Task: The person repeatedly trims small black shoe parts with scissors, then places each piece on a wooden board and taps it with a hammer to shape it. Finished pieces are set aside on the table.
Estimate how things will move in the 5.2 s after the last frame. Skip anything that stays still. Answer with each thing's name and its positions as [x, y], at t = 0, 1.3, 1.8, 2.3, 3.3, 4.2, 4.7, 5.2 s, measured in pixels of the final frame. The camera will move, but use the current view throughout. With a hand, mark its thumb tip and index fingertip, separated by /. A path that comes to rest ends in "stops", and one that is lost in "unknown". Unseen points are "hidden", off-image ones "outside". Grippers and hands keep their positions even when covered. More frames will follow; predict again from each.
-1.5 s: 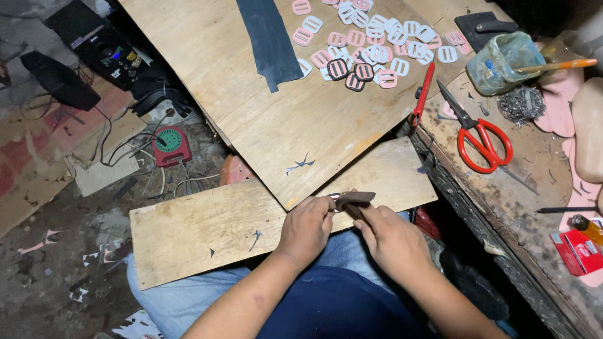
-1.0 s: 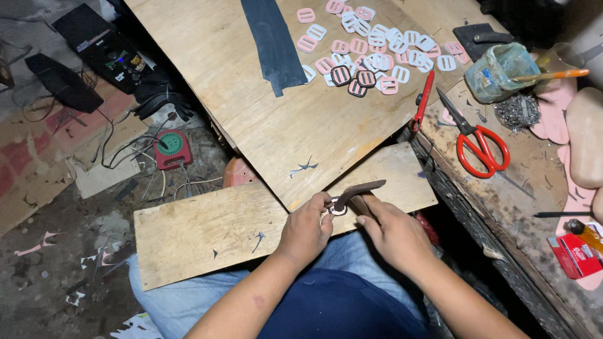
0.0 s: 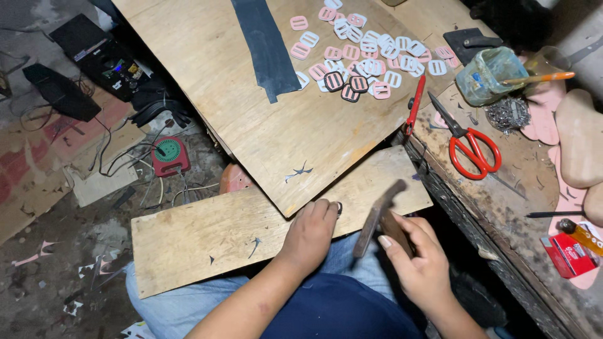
cobbler's hammer with wooden handle: [389, 224] [375, 270] [367, 279] [379, 263] [364, 273] [372, 274] [363, 216] [353, 230]
black-covered pink buckle: [337, 208] [335, 226] [337, 226] [336, 231] [335, 236] [335, 221] [335, 217] [334, 217]
left hand: [335, 219]/[338, 203] [327, 227]/[333, 215] [326, 227]/[334, 221] [329, 235]/[338, 221] [334, 242]/[338, 233] [328, 229]/[330, 217] [329, 235]/[330, 224] [328, 232]/[329, 224]
right hand: [387, 241]/[393, 220] [361, 268]/[364, 255] [352, 275]/[354, 259] [361, 267]/[361, 257] [351, 270]/[354, 256] [351, 268]/[367, 262] [355, 228]/[353, 207] [351, 240]/[344, 217]

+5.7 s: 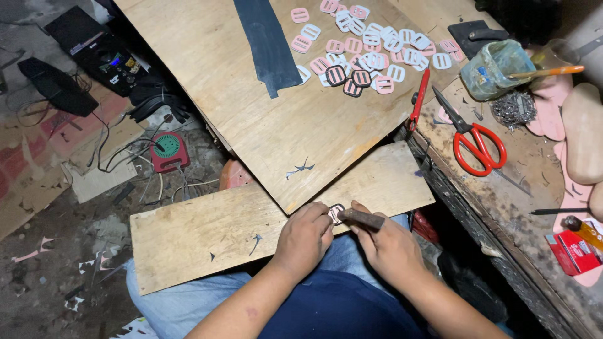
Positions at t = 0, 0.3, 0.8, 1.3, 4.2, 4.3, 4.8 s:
cobbler's hammer with wooden handle: [363, 220] [359, 211] [346, 211] [364, 208] [370, 219] stops
black-covered pink buckle: [335, 75] [335, 75] [335, 75] [335, 75] [331, 62] [333, 65] [322, 156]
left hand: [330, 229]/[331, 221] [329, 228]/[330, 222] [330, 229]/[331, 223] [339, 227]/[335, 217] [328, 220]/[327, 216] [327, 224]/[327, 219] [308, 207]/[316, 203]
right hand: [353, 231]/[349, 209] [347, 222]/[347, 201] [341, 216]/[338, 196] [359, 215]/[361, 187] [330, 71]/[335, 56] [332, 76]/[339, 65] [327, 156]/[328, 149]

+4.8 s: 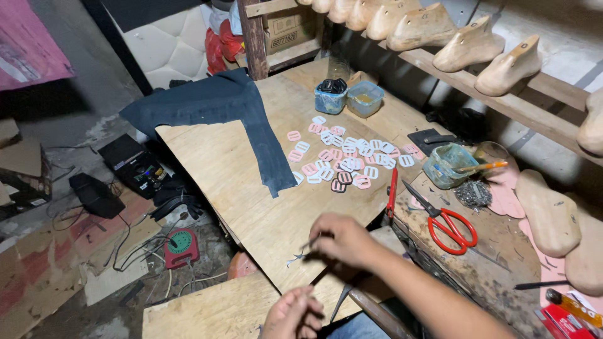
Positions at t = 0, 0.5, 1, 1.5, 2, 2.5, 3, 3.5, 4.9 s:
red-handled scissors: [437, 215] [433, 212] [415, 252] [349, 319] [348, 320] [350, 317] [349, 322] stops
black-covered pink buckle: [310, 245] [305, 290] [301, 274] [296, 273] [296, 276] [295, 279] [295, 272] [293, 273] [290, 273]
left hand: [305, 292]/[313, 288] [300, 288]/[297, 277] [294, 274]/[293, 267] [289, 271]/[290, 265] [288, 273]/[294, 268] [287, 274]/[293, 269] [290, 274]/[296, 272] [281, 272]/[292, 274] [283, 274]/[289, 274]
right hand: [316, 244]/[316, 238] [437, 224]/[444, 209] [401, 271]/[405, 259] [354, 328]/[345, 333] [346, 329]/[348, 333] [349, 336]/[356, 334] [350, 332]/[344, 335] [359, 316]/outside [348, 331]/[342, 337]

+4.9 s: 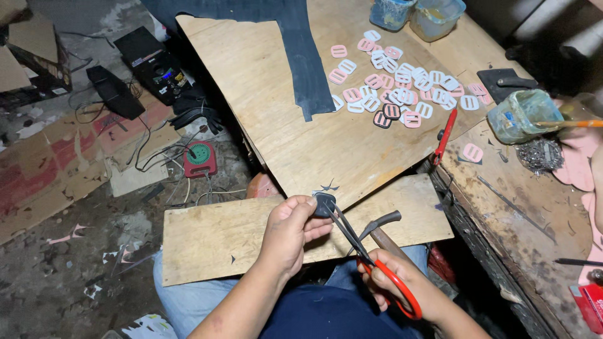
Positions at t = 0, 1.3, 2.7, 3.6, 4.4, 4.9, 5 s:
red-handled scissors: [368, 262] [366, 266] [362, 258] [496, 182] stops
black-covered pink buckle: [323, 204] [318, 202] [319, 212] [346, 226] [348, 234] [366, 225] [366, 225]
left hand: [312, 203]/[318, 204] [314, 209]/[313, 197] [308, 202]/[317, 213] [344, 230]/[345, 221] [350, 242]/[352, 226] [363, 245]/[364, 229] [360, 243]/[364, 233]
right hand: [371, 270]/[361, 273] [365, 276]/[362, 275] [359, 281]/[372, 275] [422, 223]/[421, 211] [362, 246]/[356, 239] [374, 234]/[364, 228] [374, 236]/[362, 228]

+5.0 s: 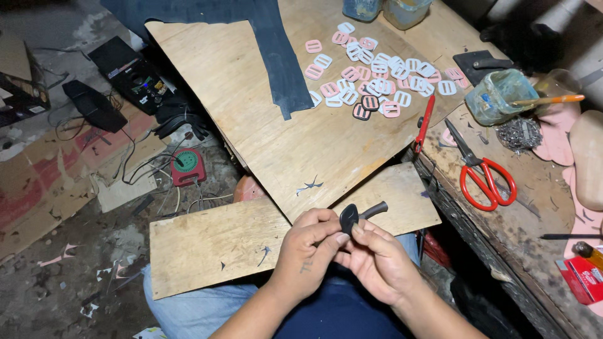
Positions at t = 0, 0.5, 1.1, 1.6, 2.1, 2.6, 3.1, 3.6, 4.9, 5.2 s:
cobbler's hammer with wooden handle: [373, 212] [373, 212] [373, 212] [373, 212] [390, 238] [368, 230] [370, 225] [360, 233] [374, 270] [384, 259]
black-covered pink buckle: [349, 219] [342, 230] [337, 232] [341, 238] [344, 222] [342, 222] [341, 222] [341, 222] [343, 228] [348, 237]
left hand: [343, 238]/[346, 227] [330, 232]/[338, 230] [333, 233]/[336, 221] [341, 241]/[340, 228] [341, 240]/[345, 229] [341, 233]/[337, 217] [339, 231]/[334, 216] [343, 237]/[334, 209] [342, 227]/[346, 216] [339, 234]/[348, 224]
right hand: [358, 230]/[345, 223] [353, 229]/[350, 225] [352, 238]/[351, 232] [355, 243]/[350, 236] [394, 257]/[403, 235] [368, 250]/[375, 233] [369, 242]/[379, 237] [359, 250]/[370, 239] [368, 273]/[367, 259] [371, 268]/[372, 255]

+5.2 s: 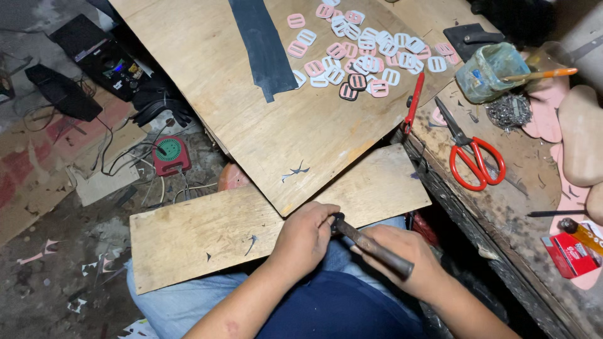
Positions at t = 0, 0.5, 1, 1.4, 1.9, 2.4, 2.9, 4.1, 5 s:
cobbler's hammer with wooden handle: [372, 248] [359, 265] [374, 247] [368, 253] [364, 255] [377, 240] [361, 218] [361, 222] [354, 209]
black-covered pink buckle: [336, 223] [337, 219] [332, 221] [333, 225] [336, 225] [343, 214] [338, 209] stops
right hand: [359, 255]/[361, 242] [355, 265]/[357, 253] [359, 257]/[361, 242] [357, 258]/[357, 244] [353, 260]/[353, 247] [370, 242]/[377, 229] [357, 230]/[354, 207] [356, 230]/[352, 209] [348, 216]/[346, 198]

